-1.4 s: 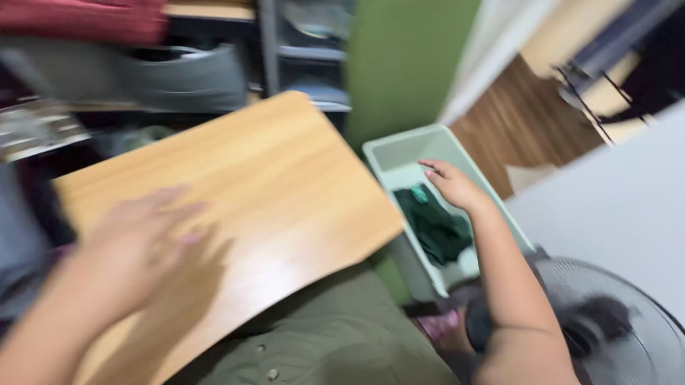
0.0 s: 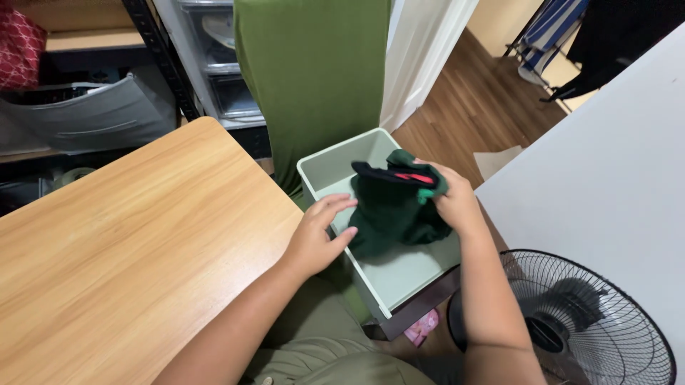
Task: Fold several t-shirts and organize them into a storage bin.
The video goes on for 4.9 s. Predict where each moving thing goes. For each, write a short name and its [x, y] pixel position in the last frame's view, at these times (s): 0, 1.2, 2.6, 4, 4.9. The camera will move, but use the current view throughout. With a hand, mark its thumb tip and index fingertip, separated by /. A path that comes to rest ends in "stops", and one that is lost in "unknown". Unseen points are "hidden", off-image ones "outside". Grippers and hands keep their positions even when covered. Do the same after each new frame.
black Old Navy t-shirt: [394, 178] [227, 210] [207, 260] [143, 337] [199, 280]
dark green t-shirt: [394, 216] [3, 253] [49, 254] stops
left hand: [352, 230]/[356, 208] [153, 245]/[173, 235] [74, 328]/[143, 272] outside [10, 355]/outside
right hand: [430, 190]/[416, 166] [320, 166]/[309, 154] [176, 241]/[142, 220] [146, 211]/[158, 177] [305, 161]/[317, 125]

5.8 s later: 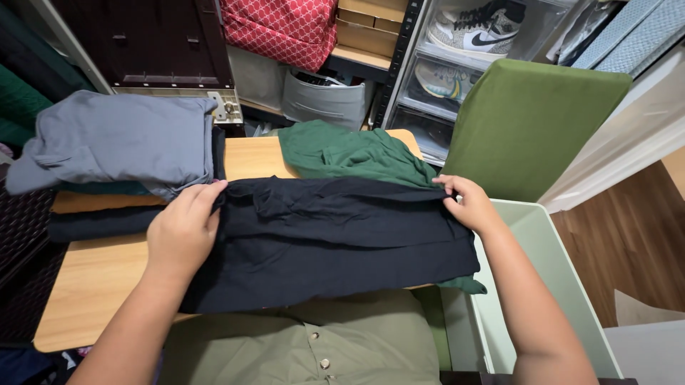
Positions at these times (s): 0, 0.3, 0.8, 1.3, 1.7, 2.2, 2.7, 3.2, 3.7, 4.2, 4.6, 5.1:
black Old Navy t-shirt: [337, 237] [333, 239] [355, 201] [369, 211] [338, 204] [337, 210] [323, 212] [302, 204] [328, 242] [332, 233] [318, 234] [322, 241]
left hand: [216, 207]/[222, 183] [214, 204]/[216, 182] [320, 150]/[311, 103] [298, 172]/[281, 147] [369, 160]/[384, 177] [367, 177]/[366, 156] [336, 190]/[325, 154] [363, 201]/[347, 167] [317, 193]/[363, 196] [302, 183]/[347, 195] [295, 205]/[298, 185] [345, 241]/[343, 201]
right hand: [444, 199]/[451, 195] [442, 211]/[445, 199] [474, 198]/[462, 200] [508, 206]/[488, 201] [474, 182]/[467, 179] [423, 179]/[417, 168] [386, 202]/[402, 184] [377, 206]/[375, 196] [374, 191]/[364, 171] [376, 239]/[375, 214] [334, 274]/[332, 234] [349, 251]/[348, 218]

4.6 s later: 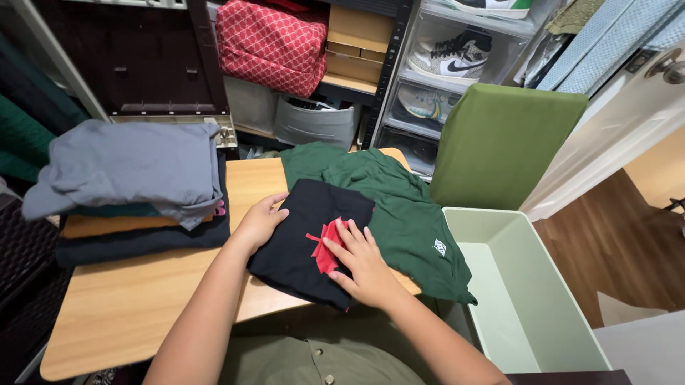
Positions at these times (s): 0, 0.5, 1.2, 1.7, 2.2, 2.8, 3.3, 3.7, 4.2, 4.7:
black Old Navy t-shirt: [312, 241] [317, 247] [311, 235] [309, 232] [146, 104] [162, 140] [151, 140] [154, 144] [168, 146] [152, 139]
left hand: [288, 215]/[290, 197] [338, 245]/[334, 208] [203, 265]/[259, 232] [179, 289]/[238, 222] [60, 94]/[51, 83] [103, 104]/[109, 102] [109, 83]/[109, 81] [107, 94]/[115, 97] [122, 96]/[128, 90] [79, 43]/[80, 55]
right hand: [331, 275]/[326, 238] [342, 254]/[340, 224] [349, 233]/[343, 239] [355, 171]/[336, 190] [192, 115]/[158, 127] [194, 142]/[169, 150] [193, 145]/[168, 152] [196, 148]/[170, 155] stops

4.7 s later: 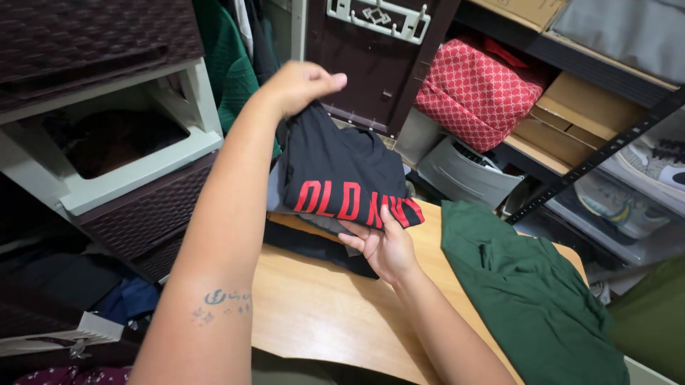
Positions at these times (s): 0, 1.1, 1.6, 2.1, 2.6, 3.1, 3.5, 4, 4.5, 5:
black Old Navy t-shirt: [342, 173] [372, 168] [356, 173] [359, 160] [338, 178] stops
dark green t-shirt: [524, 291] [524, 291] [524, 291] [524, 291] [524, 291] [525, 334] [527, 350] [513, 319] [482, 309] [496, 313]
left hand: [342, 83]/[332, 88] [408, 124]/[418, 111] [350, 165]/[332, 123] [323, 121]/[320, 109] [457, 267]/[455, 254] [526, 336]/[526, 306] outside/[544, 376] [500, 319]/[498, 280] [471, 295]/[449, 253] [471, 296]/[459, 254]
right hand: [386, 206]/[357, 199] [381, 203]/[350, 193] [376, 201]/[343, 195] [385, 194]/[347, 186] outside/[586, 371] outside outside/[652, 367] [669, 382]/[680, 373] outside outside/[596, 359]

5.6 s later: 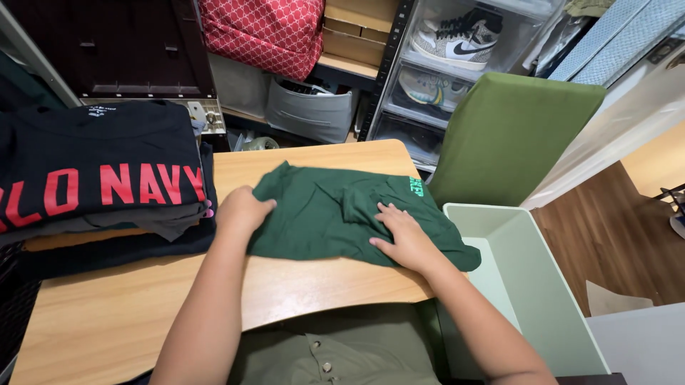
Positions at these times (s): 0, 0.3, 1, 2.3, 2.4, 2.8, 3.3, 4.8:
dark green t-shirt: [348, 214] [348, 220] [322, 267] [304, 268] [299, 268] [298, 268] [298, 267] [315, 253]
left hand: [273, 202]/[252, 193] [281, 201]/[289, 175] [201, 297]/[187, 258] [302, 218]/[301, 209] [302, 220]/[304, 201] [312, 242]/[288, 196] [299, 274]/[330, 252] [200, 284]/[214, 263]
right hand: [373, 245]/[377, 219] [390, 254]/[387, 232] [371, 274]/[355, 249] [391, 222]/[397, 202] [395, 224]/[398, 202] [359, 192]/[365, 180] [415, 229]/[408, 222] [317, 274]/[307, 239]

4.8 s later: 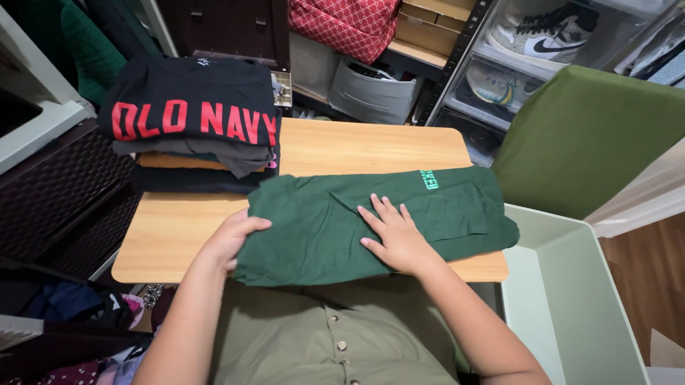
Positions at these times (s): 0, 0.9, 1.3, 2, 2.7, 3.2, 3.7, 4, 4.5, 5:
dark green t-shirt: [364, 225] [356, 227] [390, 226] [389, 236] [396, 223] [382, 217] [413, 210] [418, 212] [415, 202] [425, 221]
left hand: [265, 223]/[278, 210] [274, 213]/[285, 184] [382, 213]/[346, 174] [386, 223]/[380, 190] [378, 176]/[376, 145] [327, 196]/[326, 180] [448, 194]/[436, 156] [426, 180]/[418, 158] [442, 255]/[438, 213] [407, 207]/[376, 186]
right hand: [365, 241]/[361, 207] [365, 260]/[357, 230] [381, 246]/[379, 213] [413, 259]/[421, 213] [390, 280]/[386, 241] [387, 239]/[395, 207] [473, 173]/[425, 176] [443, 194]/[427, 192] [440, 192]/[455, 163] [493, 237]/[510, 214]

